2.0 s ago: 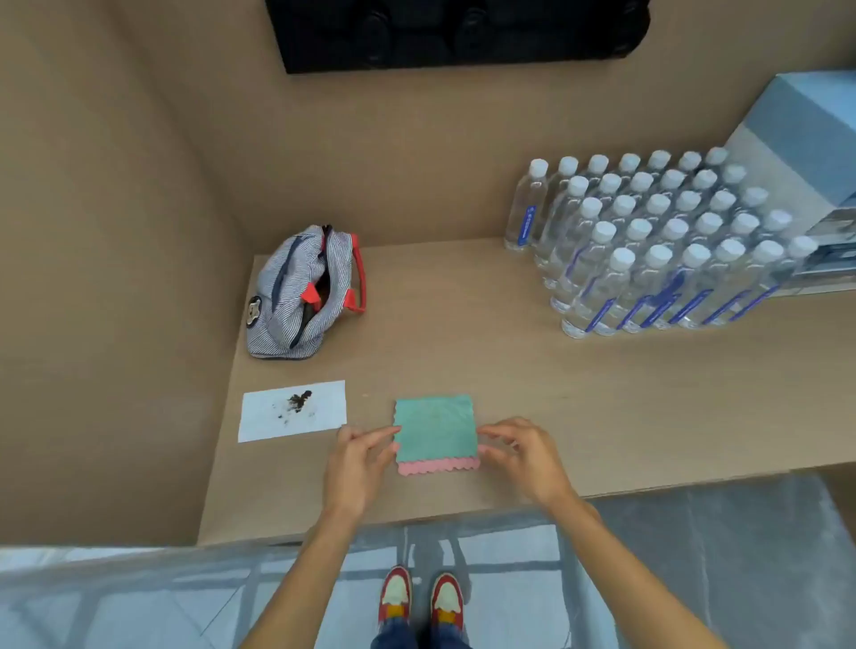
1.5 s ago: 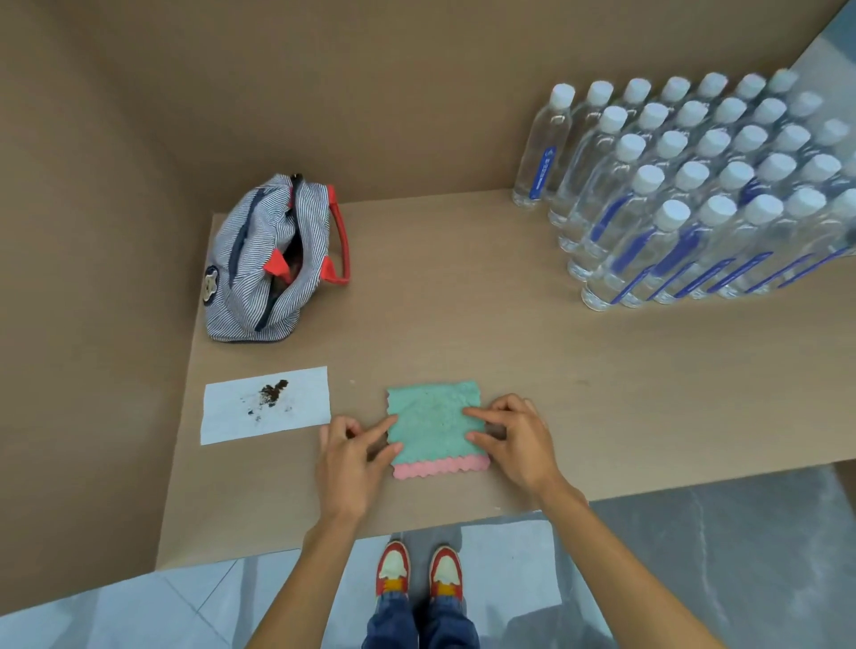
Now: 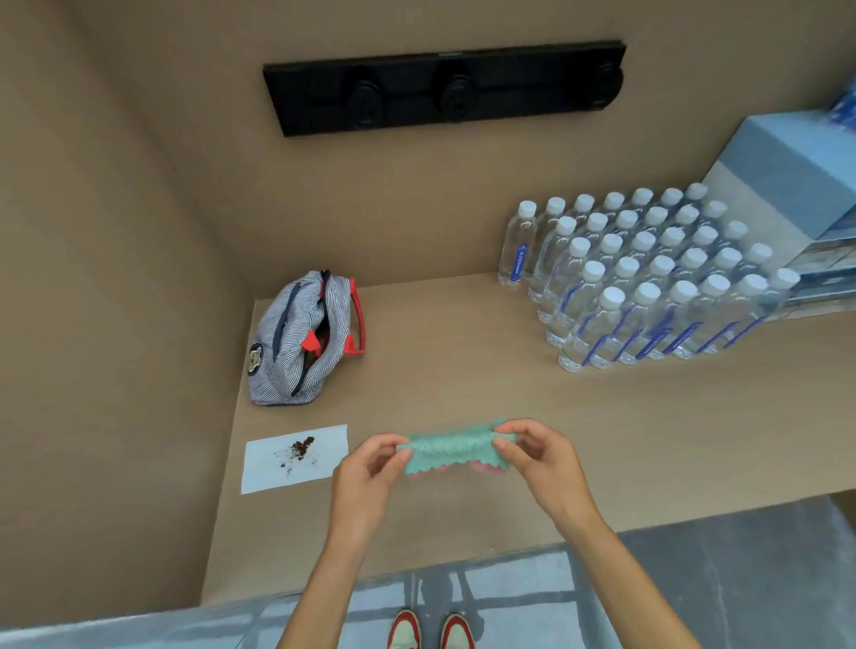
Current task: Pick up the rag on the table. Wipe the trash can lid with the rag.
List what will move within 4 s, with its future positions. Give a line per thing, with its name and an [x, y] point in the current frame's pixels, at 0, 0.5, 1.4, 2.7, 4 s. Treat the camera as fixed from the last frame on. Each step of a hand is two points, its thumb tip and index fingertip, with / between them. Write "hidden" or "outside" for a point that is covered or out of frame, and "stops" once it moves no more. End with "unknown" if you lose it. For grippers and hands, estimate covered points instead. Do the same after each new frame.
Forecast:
green and pink rag: [455, 450] [580, 487] hidden outside outside
left hand: [406, 456]/[410, 445] [501, 465]/[510, 454] outside outside outside
right hand: [497, 445]/[496, 440] [645, 497]/[657, 478] unknown

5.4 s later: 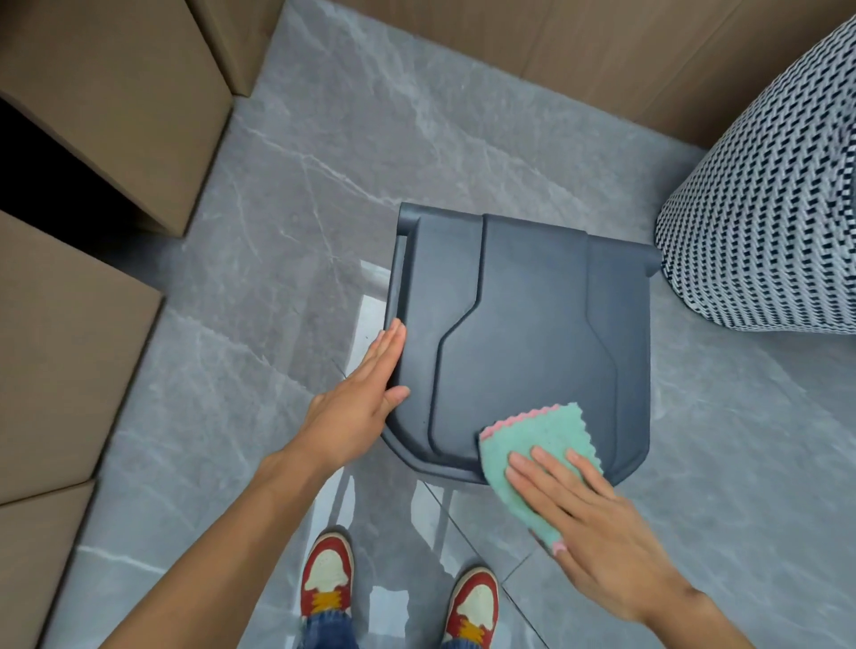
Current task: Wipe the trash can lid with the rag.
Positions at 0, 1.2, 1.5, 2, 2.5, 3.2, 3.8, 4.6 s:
green and pink rag: [539, 455] [501, 328] [581, 231] [625, 410] [424, 447] [610, 501] [615, 515] [543, 500]
left hand: [402, 384]/[407, 324] [401, 384]/[408, 324] [400, 383]/[406, 322] [402, 383]/[411, 323] [402, 384]/[408, 325] [401, 383]/[408, 322] [466, 427]/[483, 362] [463, 425]/[496, 395]
right hand: [540, 532]/[515, 471] [487, 383]/[474, 332] [554, 258]/[562, 219] [605, 460]/[608, 404] [420, 517]/[403, 449] [590, 563]/[588, 499] [581, 527]/[614, 490] [539, 506]/[544, 465]

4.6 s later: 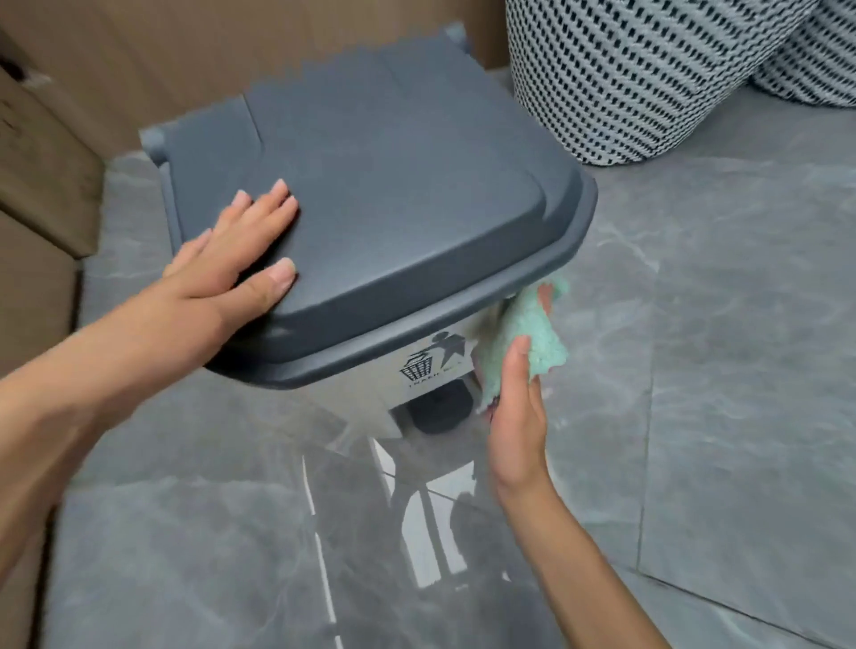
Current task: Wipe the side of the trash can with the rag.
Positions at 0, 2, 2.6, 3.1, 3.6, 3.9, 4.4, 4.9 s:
green and pink rag: [524, 341] hidden [544, 305] [546, 303] [666, 297] [758, 205] [648, 112] [555, 97]
left hand: [294, 267]/[306, 191] [293, 253]/[301, 186] [292, 262]/[310, 202] [279, 262]/[306, 199] [286, 287]/[284, 219] [258, 253]/[274, 157] [280, 162]/[274, 225] [452, 158]/[384, 120]

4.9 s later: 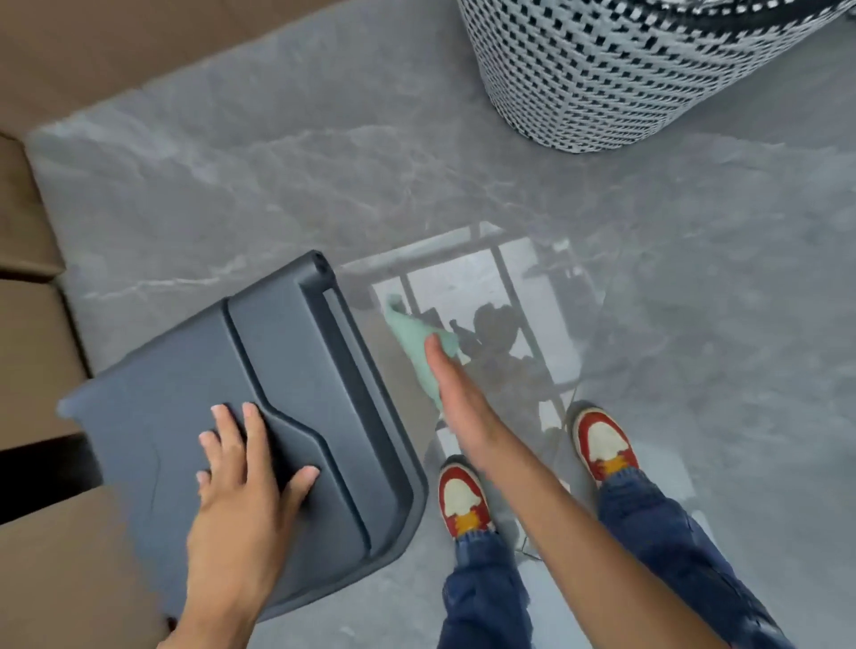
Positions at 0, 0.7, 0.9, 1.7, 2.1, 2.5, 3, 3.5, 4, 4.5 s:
green and pink rag: [420, 347] [406, 409] [378, 362] [365, 337] [418, 376] [413, 455] [411, 378] [432, 290] [289, 203] [217, 296]
left hand: [310, 472]/[254, 414] [294, 500]/[249, 437] [308, 466]/[249, 440] unknown
right hand: [425, 338]/[414, 332] [407, 409]/[395, 409] [378, 360]/[363, 359] [366, 334]/[351, 327] [415, 373]/[413, 367] [415, 454]/[408, 449] [409, 369]/[409, 373] [423, 259]/[433, 295] [274, 173]/[292, 217] [194, 285]/[230, 314]

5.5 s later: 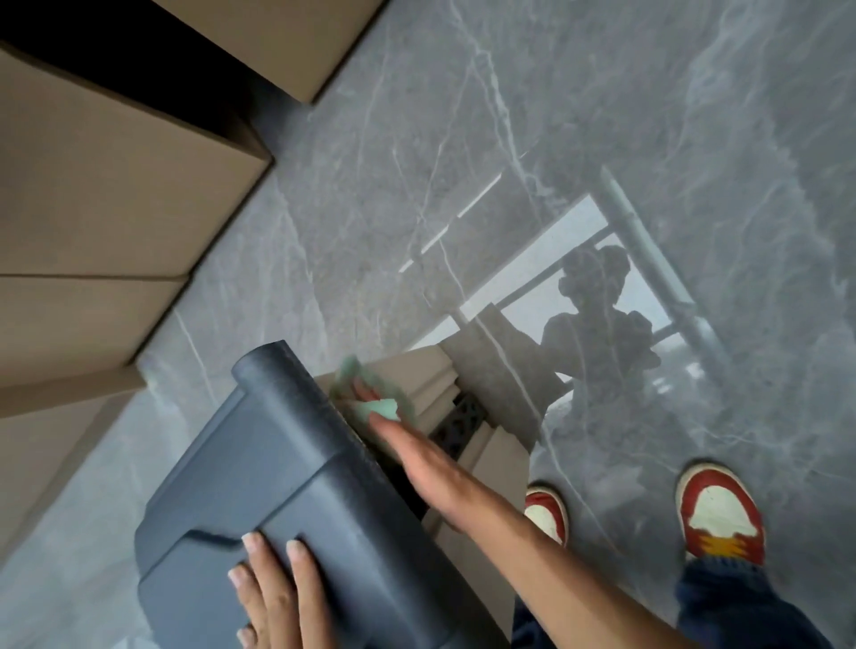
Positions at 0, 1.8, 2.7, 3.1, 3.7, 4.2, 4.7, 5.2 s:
green and pink rag: [368, 412] [511, 554] [445, 443] [523, 389] [301, 254] [219, 266] [243, 340] [271, 409]
right hand: [369, 419]/[347, 397] [515, 575]/[499, 578] [437, 449]/[433, 423] [564, 369]/[511, 370] [273, 196]/[299, 242] [182, 236]/[226, 268] [214, 335]/[260, 344] [280, 404]/[273, 412]

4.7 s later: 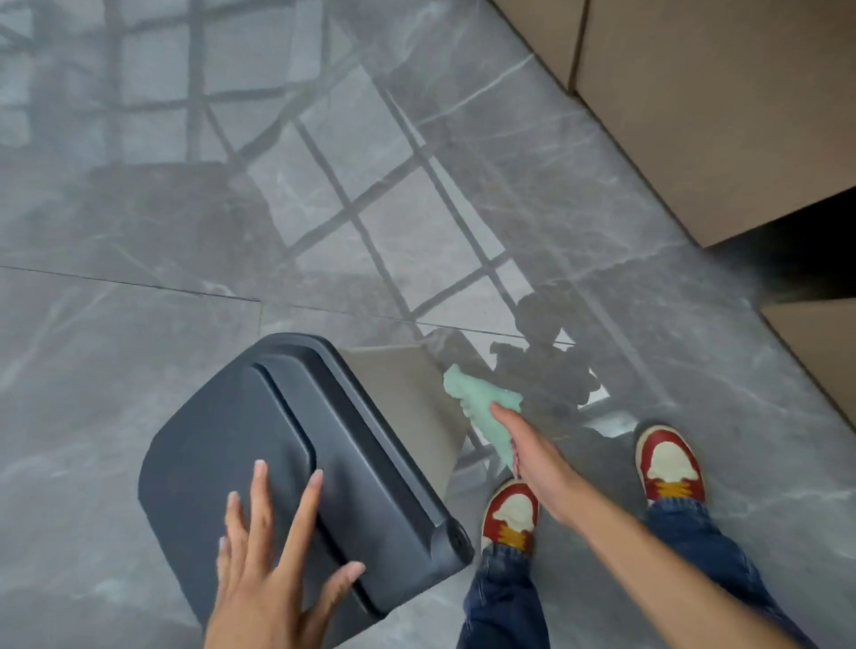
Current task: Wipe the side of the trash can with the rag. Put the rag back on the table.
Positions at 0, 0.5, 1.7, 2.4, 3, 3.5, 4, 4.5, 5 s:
green and pink rag: [483, 409] [418, 419] [435, 386] [418, 366] [430, 409] [349, 345] [444, 419] [499, 460] [575, 551]
left hand: [362, 567]/[327, 481] [388, 525]/[321, 458] [281, 476]/[288, 460] [286, 481]/[293, 463] [340, 465]/[313, 498] [350, 487]/[302, 487] [372, 515]/[316, 450] [368, 540]/[290, 459] [366, 555]/[407, 460]
right hand: [489, 404]/[479, 396] [422, 444]/[414, 418] [431, 401]/[426, 391] [417, 376]/[412, 377] [426, 424]/[417, 403] [358, 361]/[349, 335] [441, 424]/[444, 428] [517, 442]/[489, 443] [626, 585]/[547, 462]

